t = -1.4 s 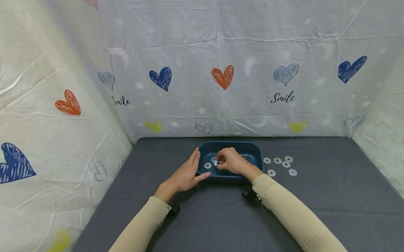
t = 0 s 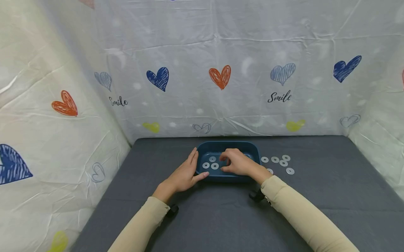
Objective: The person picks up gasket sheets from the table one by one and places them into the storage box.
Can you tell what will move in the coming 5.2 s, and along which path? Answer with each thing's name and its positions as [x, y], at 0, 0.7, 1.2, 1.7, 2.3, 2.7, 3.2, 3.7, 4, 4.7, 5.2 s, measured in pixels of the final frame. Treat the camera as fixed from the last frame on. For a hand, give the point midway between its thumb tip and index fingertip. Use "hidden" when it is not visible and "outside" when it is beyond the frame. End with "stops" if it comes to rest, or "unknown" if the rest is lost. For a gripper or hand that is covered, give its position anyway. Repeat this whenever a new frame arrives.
small round metal gasket: [290, 171] [290, 171] [290, 171] [290, 171] [290, 171] [289, 170] [289, 171] [288, 170] [287, 166] [276, 161] [264, 159]
right hand: [208, 164] [226, 166] [244, 165] [262, 166] [272, 168] [273, 169] [273, 169] [272, 169] [271, 165] [260, 160] [249, 159]

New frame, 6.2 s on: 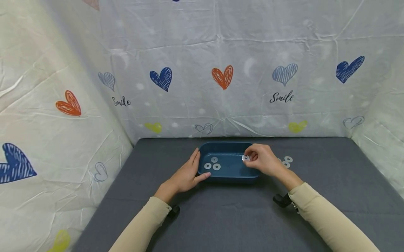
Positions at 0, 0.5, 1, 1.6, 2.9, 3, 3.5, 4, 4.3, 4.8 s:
small round metal gasket: [246, 158] [232, 157] [225, 156] [222, 157] [223, 161] stops
right hand: [230, 158] [217, 157] [211, 156] [208, 156] [215, 160] [217, 161] [234, 164] [248, 164] [253, 168] [255, 171]

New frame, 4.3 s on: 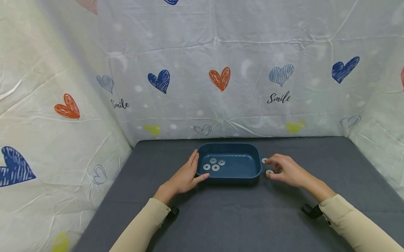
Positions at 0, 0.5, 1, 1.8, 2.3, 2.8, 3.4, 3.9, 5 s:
small round metal gasket: [270, 173] [270, 173] [269, 172] [269, 172] [272, 168] [272, 163] [262, 160] [251, 160] [228, 162]
right hand: [252, 168] [254, 172] [253, 170] [254, 172] [257, 167] [257, 162] [247, 159] [236, 159] [214, 162]

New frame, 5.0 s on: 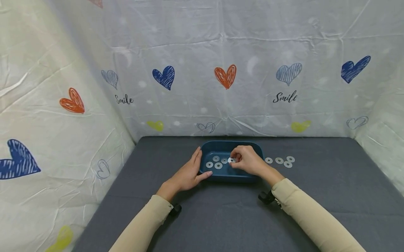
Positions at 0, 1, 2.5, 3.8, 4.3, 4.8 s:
small round metal gasket: [231, 160] [226, 169] stops
right hand: [217, 160] [212, 167] [244, 169] [273, 164] [271, 163] [269, 164]

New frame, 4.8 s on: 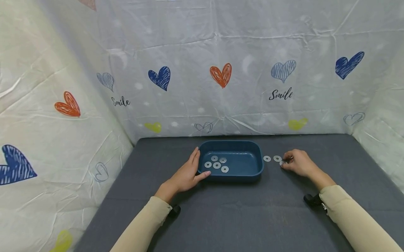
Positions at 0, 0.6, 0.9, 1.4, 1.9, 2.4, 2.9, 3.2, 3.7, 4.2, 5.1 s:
small round metal gasket: [283, 164] [284, 163] [283, 163] [280, 161] [273, 159] [259, 158] [247, 156] [241, 155] [233, 154] [232, 155] [231, 159]
right hand: [267, 161] [268, 163] [267, 162] [264, 160] [257, 158] [244, 159] [232, 157] [226, 155] [218, 154] stops

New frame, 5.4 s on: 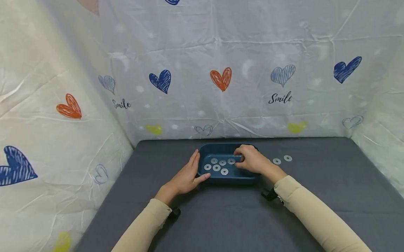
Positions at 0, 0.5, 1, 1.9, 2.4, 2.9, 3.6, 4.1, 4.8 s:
right hand: [222, 159] [237, 161] [255, 159] [271, 157] [272, 156] [272, 157] [272, 156] [270, 156] [266, 157]

